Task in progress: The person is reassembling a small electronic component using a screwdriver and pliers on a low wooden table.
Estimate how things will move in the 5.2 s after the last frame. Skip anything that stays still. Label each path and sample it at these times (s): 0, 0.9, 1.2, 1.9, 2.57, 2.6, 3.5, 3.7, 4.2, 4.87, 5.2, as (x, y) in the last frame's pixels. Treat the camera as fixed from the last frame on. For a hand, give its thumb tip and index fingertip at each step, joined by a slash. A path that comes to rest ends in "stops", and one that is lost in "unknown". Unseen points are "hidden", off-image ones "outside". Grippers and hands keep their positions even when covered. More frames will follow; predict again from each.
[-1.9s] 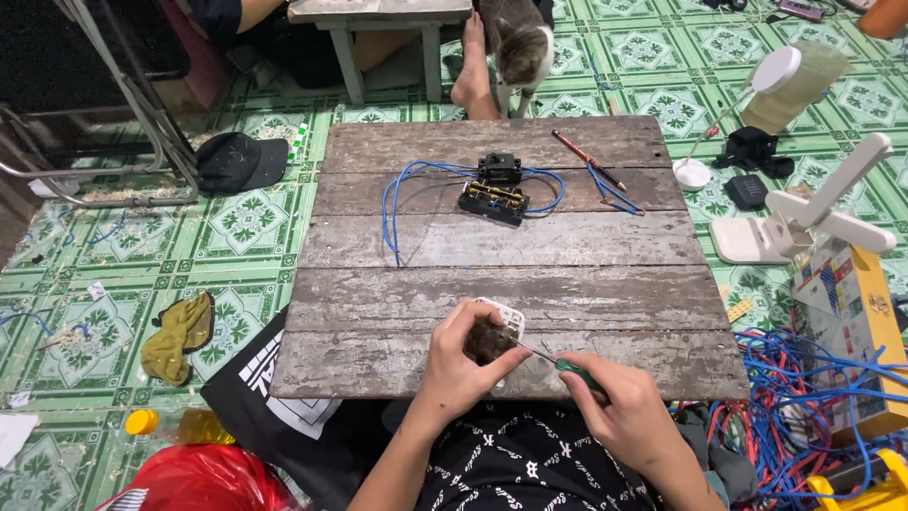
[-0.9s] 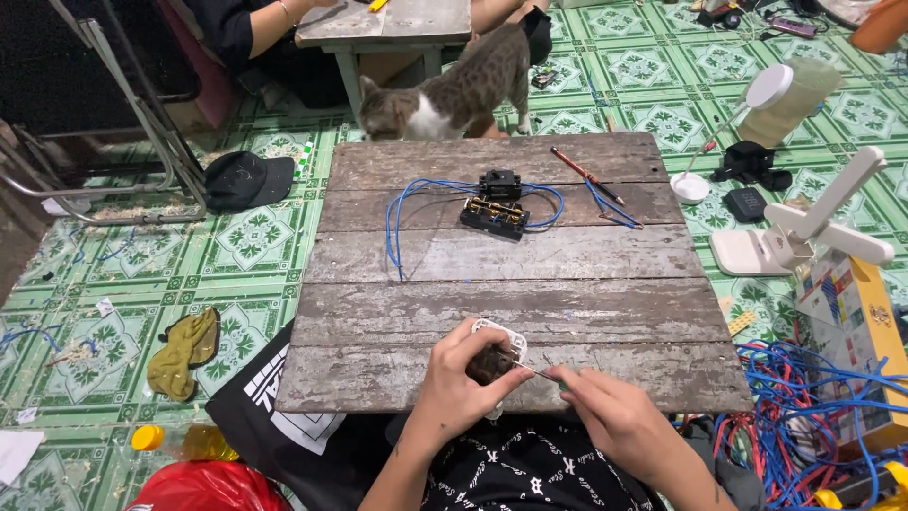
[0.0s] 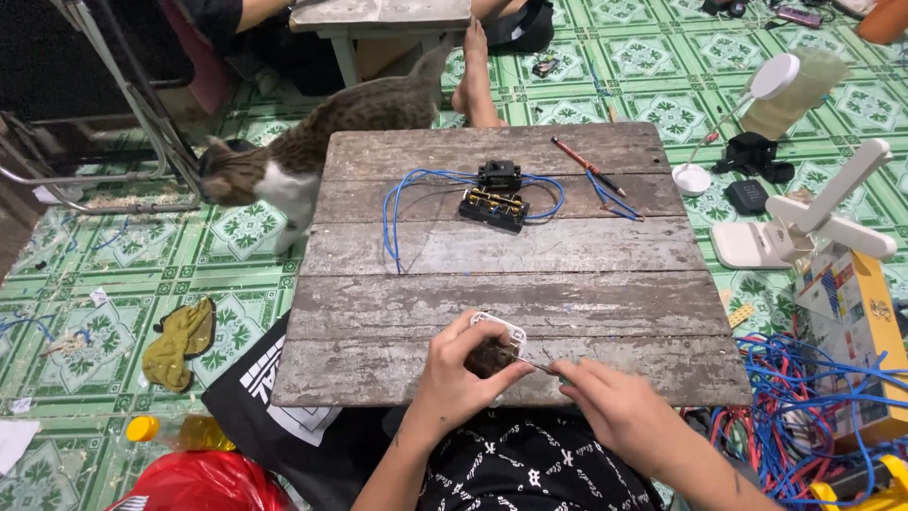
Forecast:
right hand: (568, 395)/(552, 366) (565, 393)/(546, 376) (561, 389)/(538, 381) (563, 391)/(538, 382) (588, 397)/(553, 353) (584, 399)/(552, 354) (563, 399)/(536, 360) (564, 392)/(531, 378) (566, 401)/(537, 365) (566, 394)/(534, 374) (570, 391)/(543, 400)

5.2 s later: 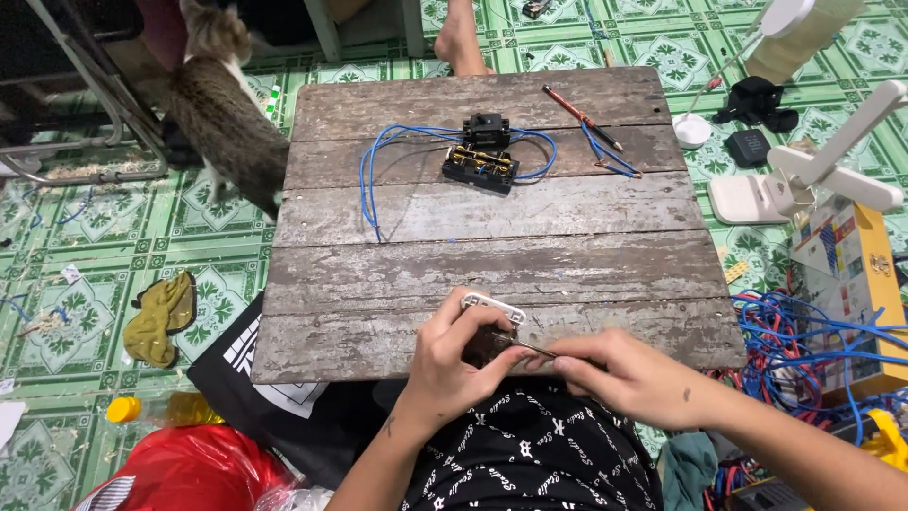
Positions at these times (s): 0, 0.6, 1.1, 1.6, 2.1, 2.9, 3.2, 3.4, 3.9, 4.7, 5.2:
white socket plate with brown module: (490, 332) (494, 327) (492, 330) (472, 320) (477, 328) (487, 334) (493, 334) (484, 326) (480, 329) (482, 327) (487, 328)
green-handled screwdriver: (555, 356) (543, 347) (544, 347) (530, 339) (527, 345) (543, 362) (540, 355) (527, 342) (531, 348) (555, 351) (559, 354)
left hand: (526, 351)/(507, 328) (532, 350)/(509, 326) (522, 349)/(506, 322) (504, 339)/(487, 315) (510, 345)/(493, 327) (518, 360)/(502, 332) (514, 355)/(508, 327) (506, 349)/(502, 320) (510, 352)/(496, 321) (509, 347)/(497, 323) (521, 344)/(505, 327)
right hand: (564, 366)/(536, 375) (570, 375)/(544, 327) (553, 363)/(561, 365) (534, 355)/(529, 360) (536, 349)/(523, 367) (545, 362)/(524, 384) (552, 365)/(516, 366) (561, 363)/(530, 327) (539, 358)/(535, 378) (570, 374)/(528, 374) (573, 366)/(526, 350)

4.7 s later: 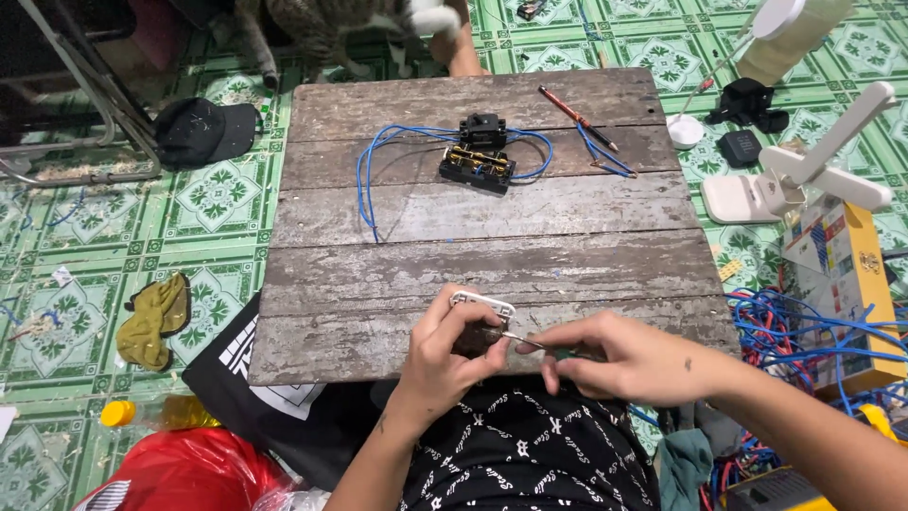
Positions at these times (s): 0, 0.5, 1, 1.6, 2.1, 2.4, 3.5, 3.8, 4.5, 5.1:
white socket plate with brown module: (481, 326) (486, 327) (488, 326) (483, 322) (478, 319) (484, 324) (493, 324) (492, 328) (479, 324) (463, 317)
green-handled screwdriver: (553, 349) (557, 353) (547, 346) (555, 339) (540, 326) (574, 309) (541, 324) (546, 323) (564, 278) (559, 350)
left hand: (508, 346)/(495, 322) (520, 343)/(503, 327) (519, 339)/(505, 324) (508, 339)/(497, 315) (500, 332)/(491, 309) (512, 331)/(497, 309) (510, 338)/(510, 306) (504, 334)/(508, 303) (467, 309)/(480, 284) (460, 306)/(459, 276)
right hand: (568, 373)/(526, 373) (571, 364)/(524, 349) (573, 359)/(527, 337) (565, 361)/(532, 318) (579, 341)/(537, 310) (556, 316)/(546, 297) (524, 316)/(519, 314) (523, 312)/(518, 307) (558, 288)/(562, 276) (540, 350)/(530, 324)

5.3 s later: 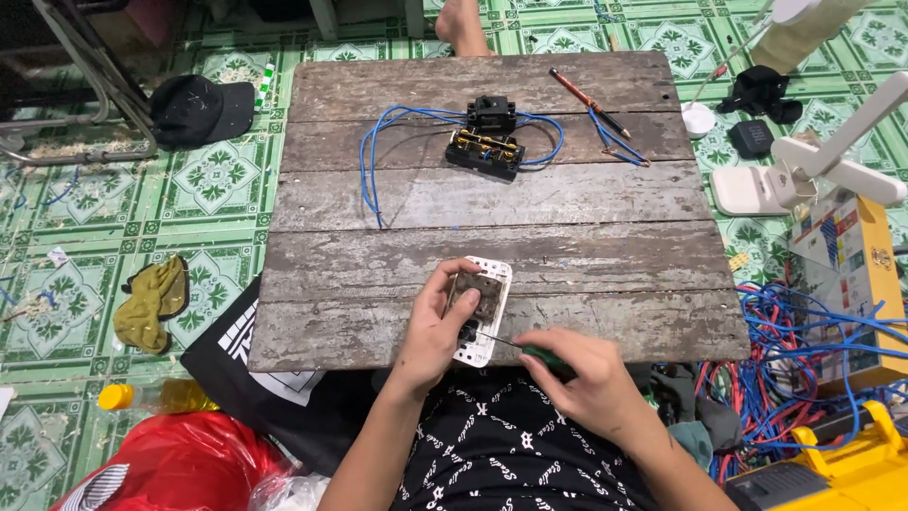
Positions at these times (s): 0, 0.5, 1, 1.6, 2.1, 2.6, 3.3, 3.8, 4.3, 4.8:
green-handled screwdriver: (539, 355) (538, 357) (550, 354) (549, 353) (541, 348) (538, 345) (560, 355) (540, 335) (537, 327) (546, 337)
right hand: (526, 363)/(518, 342) (531, 366)/(518, 344) (538, 356)/(535, 345) (536, 357)/(529, 348) (531, 352)/(522, 345) (533, 348)/(524, 343) (539, 359)/(569, 348) (541, 343)/(565, 319) (555, 335)/(565, 305) (578, 346)/(583, 338)

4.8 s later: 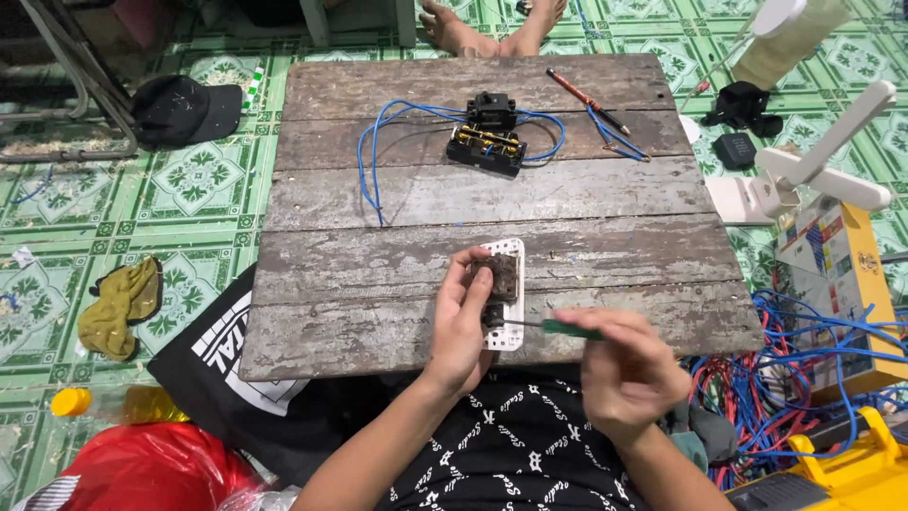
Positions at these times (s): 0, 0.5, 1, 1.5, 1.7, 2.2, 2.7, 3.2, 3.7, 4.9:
left hand: (490, 274)/(492, 252) (503, 279)/(506, 260) stops
right hand: (590, 337)/(599, 325) (613, 340)/(635, 321) (610, 344)/(627, 322) (592, 353)/(615, 334) (589, 347)/(606, 329) (604, 341)/(612, 307) (600, 334)/(611, 306) (606, 339)/(618, 315) (603, 342)/(608, 324) (588, 360)/(617, 322)

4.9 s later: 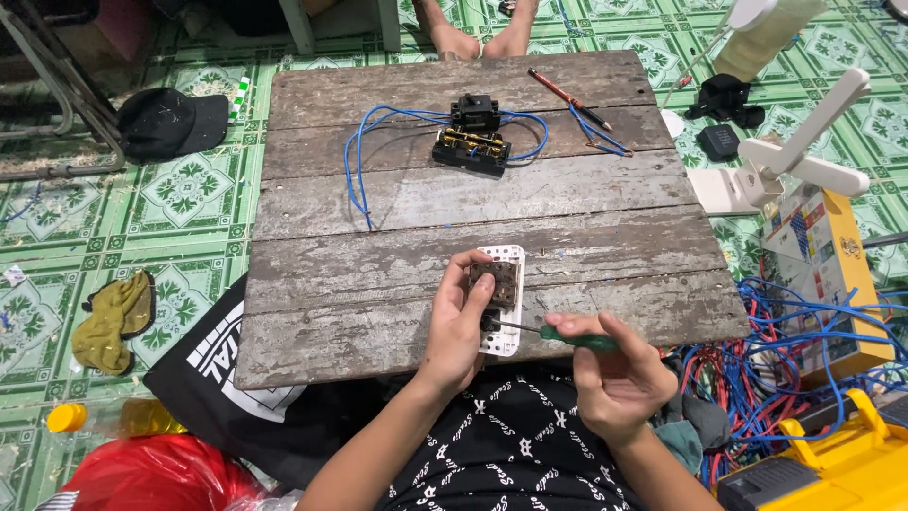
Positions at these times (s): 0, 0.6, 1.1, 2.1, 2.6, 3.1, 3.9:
green-handled screwdriver: (556, 335) (558, 333) (557, 331) (561, 333) (565, 340) (586, 338) (888, 292)
left hand: (492, 281)/(493, 259) (493, 280)/(494, 261) (492, 281)/(493, 260) (498, 285)/(499, 263) (500, 284)/(501, 263) (504, 295)/(507, 269) (529, 289)/(518, 254)
right hand: (577, 354)/(602, 314) (579, 346)/(604, 309) (579, 345)/(606, 315) (584, 345)/(606, 311) (581, 348)/(611, 327) (615, 344)/(626, 328) (889, 297)/(903, 302)

